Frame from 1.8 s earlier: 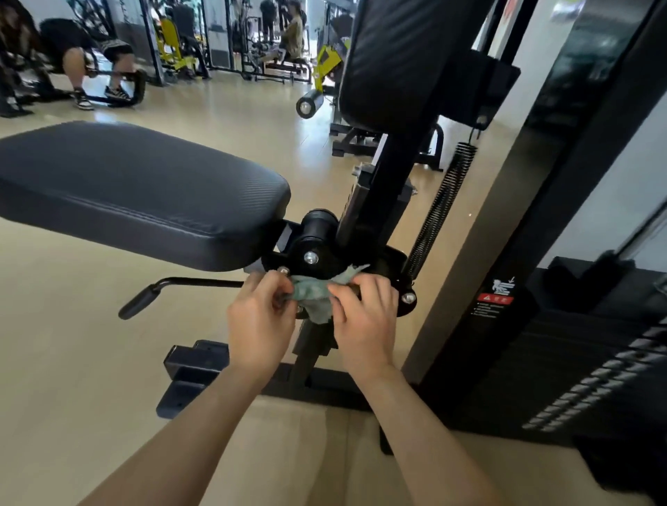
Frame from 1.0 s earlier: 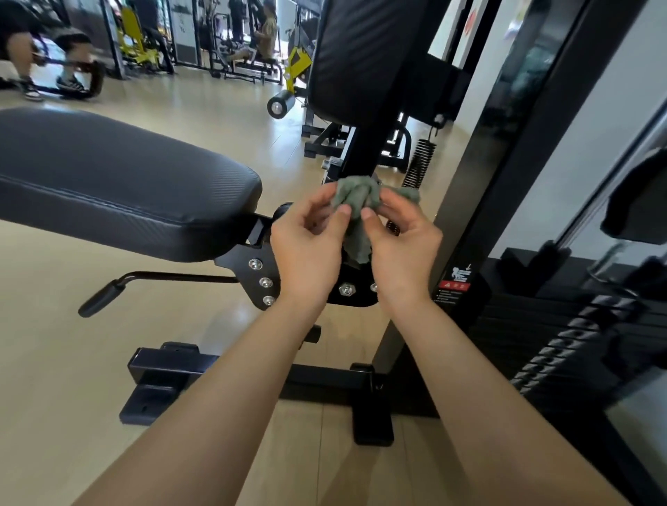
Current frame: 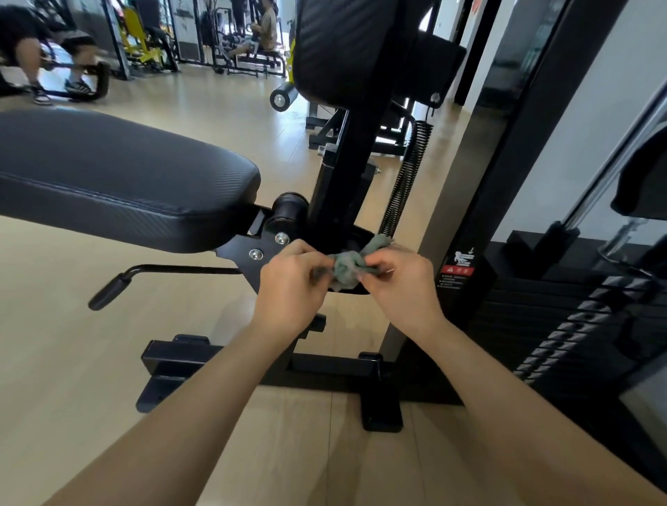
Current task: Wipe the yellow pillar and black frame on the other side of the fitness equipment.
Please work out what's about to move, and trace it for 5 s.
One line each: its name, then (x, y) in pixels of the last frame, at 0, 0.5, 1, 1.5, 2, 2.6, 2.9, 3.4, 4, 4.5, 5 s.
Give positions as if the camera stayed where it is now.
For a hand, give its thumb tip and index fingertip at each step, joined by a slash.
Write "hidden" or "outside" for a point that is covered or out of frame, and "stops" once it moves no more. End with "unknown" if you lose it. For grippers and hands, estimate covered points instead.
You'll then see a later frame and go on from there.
green cleaning cloth: (351, 266) (332, 330) (301, 332) (291, 361) (331, 361) (325, 358) (367, 367) (384, 374) (394, 328) (396, 328) (406, 285)
left hand: (329, 271)/(333, 262) (323, 316)/(321, 318) (297, 320)/(290, 322) (294, 355)/(285, 356) (331, 371)/(331, 361) (331, 373)/(324, 359) (363, 386)/(371, 368) (383, 364)/(379, 352) (395, 326)/(393, 310) (397, 323)/(402, 315) (413, 298)/(415, 283)
right hand: (358, 275)/(358, 263) (364, 299)/(367, 278) (364, 298)/(351, 265) (374, 284)/(363, 251) (371, 284)/(391, 262) (362, 276)/(370, 248) (362, 276)/(369, 250) (363, 277)/(367, 250) (453, 265)/(495, 228) (454, 266)/(505, 215) (454, 268)/(506, 218)

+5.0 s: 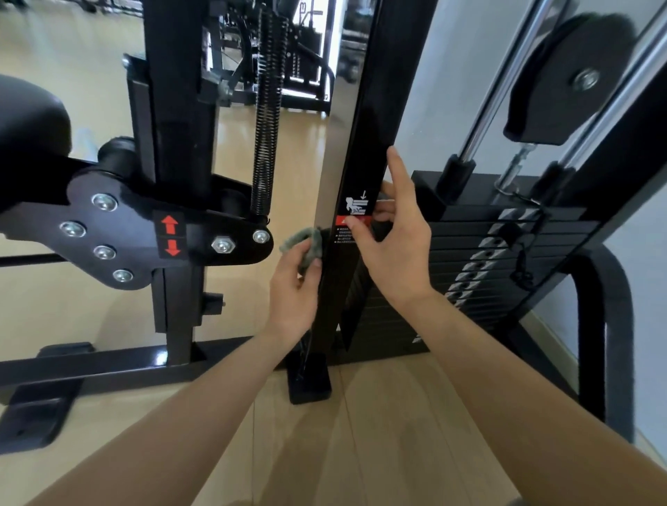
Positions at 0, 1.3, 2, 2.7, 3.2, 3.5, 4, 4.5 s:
green cleaning cloth: (306, 246) (243, 344) (146, 400) (120, 352) (45, 358) (38, 385) (85, 390) (120, 388)
left hand: (315, 261)/(317, 242) (248, 378)/(265, 339) (143, 411)/(150, 406) (139, 376)/(136, 354) (56, 376)/(57, 363) (48, 388)/(33, 373) (32, 393)/(66, 384) (65, 383)/(106, 381)
right hand: (349, 220)/(396, 151) (231, 225)/(233, 208) (233, 244)/(248, 211) (169, 301)/(200, 264) (176, 299)/(202, 269) (177, 300)/(204, 268) (178, 298)/(207, 267) (180, 298)/(209, 265)

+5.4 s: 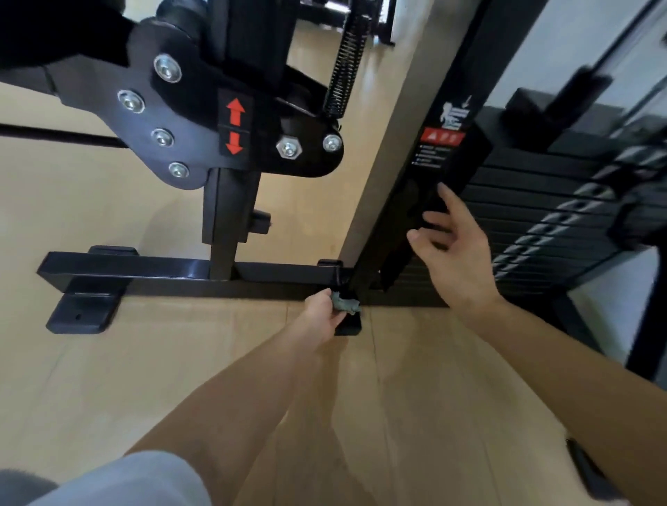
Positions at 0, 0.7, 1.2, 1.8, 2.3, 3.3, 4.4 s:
green cleaning cloth: (344, 304) (376, 250) (422, 164) (498, 22) (473, 67) outside hidden
left hand: (335, 291)/(337, 293) (365, 239)/(363, 236) (406, 171)/(409, 144) (483, 33)/outside (452, 68)/(445, 88) outside unknown
right hand: (411, 233)/(441, 185) (423, 237)/(419, 226) (435, 179)/(438, 160) (548, 36)/(556, 31) (494, 54)/(523, 29) outside unknown

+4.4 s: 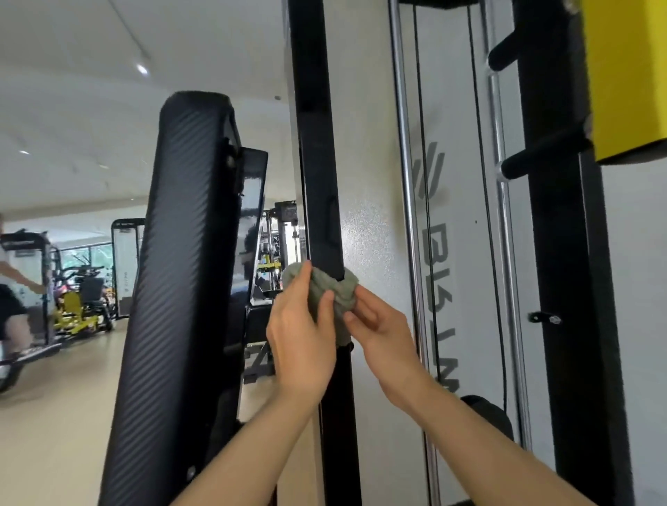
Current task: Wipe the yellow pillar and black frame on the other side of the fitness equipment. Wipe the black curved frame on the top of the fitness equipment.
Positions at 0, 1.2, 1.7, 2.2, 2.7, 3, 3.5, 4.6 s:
green cleaning cloth: (325, 292) (365, 36) outside outside outside outside outside outside
left hand: (326, 292)/(304, 261) (351, 29)/(337, 11) outside outside outside outside outside outside
right hand: (345, 317)/(339, 277) (384, 51)/(379, 38) outside outside outside outside outside outside

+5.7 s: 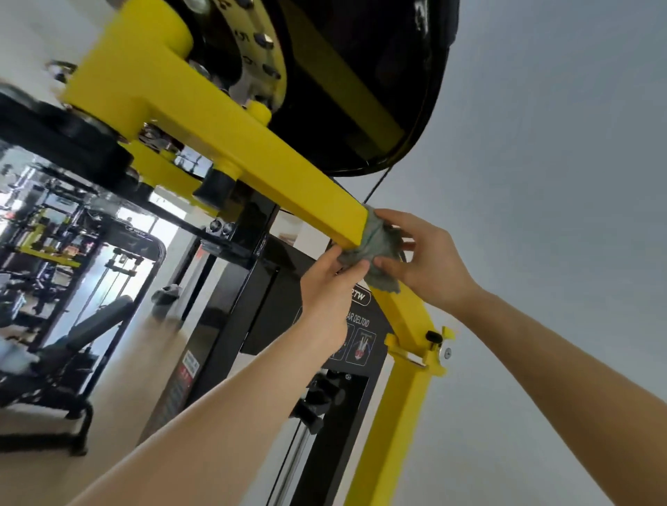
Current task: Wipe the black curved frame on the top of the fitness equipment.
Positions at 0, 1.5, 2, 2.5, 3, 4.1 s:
green cleaning cloth: (375, 248) (418, 312) (385, 269) (403, 301) (440, 326) (420, 281)
left hand: (367, 267)/(363, 244) (418, 321)/(410, 314) (381, 266)/(364, 255) (399, 312)/(387, 299) (453, 344)/(439, 345) (420, 247)/(415, 238)
right hand: (377, 259)/(377, 212) (432, 322)/(426, 290) (404, 271)/(401, 245) (417, 297)/(408, 287) (444, 326)/(445, 328) (435, 281)/(441, 274)

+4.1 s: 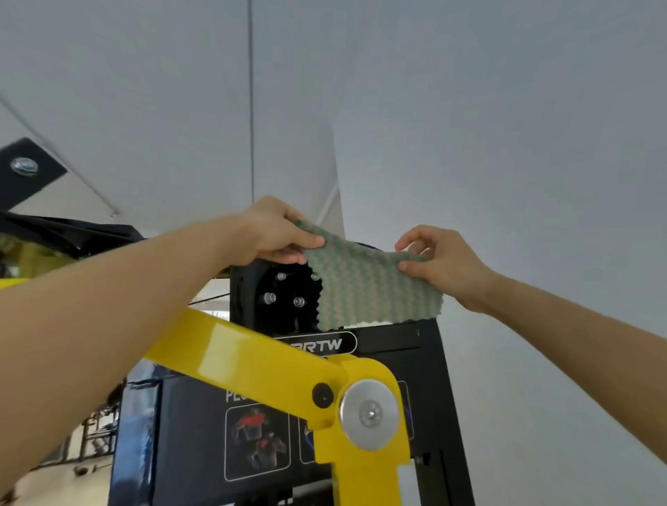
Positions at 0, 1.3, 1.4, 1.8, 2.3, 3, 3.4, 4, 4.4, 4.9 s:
green cleaning cloth: (370, 284) (292, 257) (292, 259) (316, 265) (369, 272) (425, 325) (431, 350) (396, 350) (357, 359) (325, 360)
left hand: (325, 244)/(316, 236) (288, 237)/(289, 232) (288, 246)/(287, 240) (312, 264)/(310, 242) (364, 266)/(363, 244) (424, 314)/(434, 294) (432, 341)/(430, 321) (377, 344)/(371, 327) (342, 353)/(326, 333) (316, 351)/(300, 330)
right hand: (401, 268)/(400, 254) (296, 238)/(291, 233) (303, 250)/(295, 242) (332, 263)/(323, 244) (384, 276)/(377, 252) (433, 344)/(432, 319) (442, 352)/(443, 320) (409, 351)/(399, 321) (362, 348)/(357, 326) (332, 349)/(333, 330)

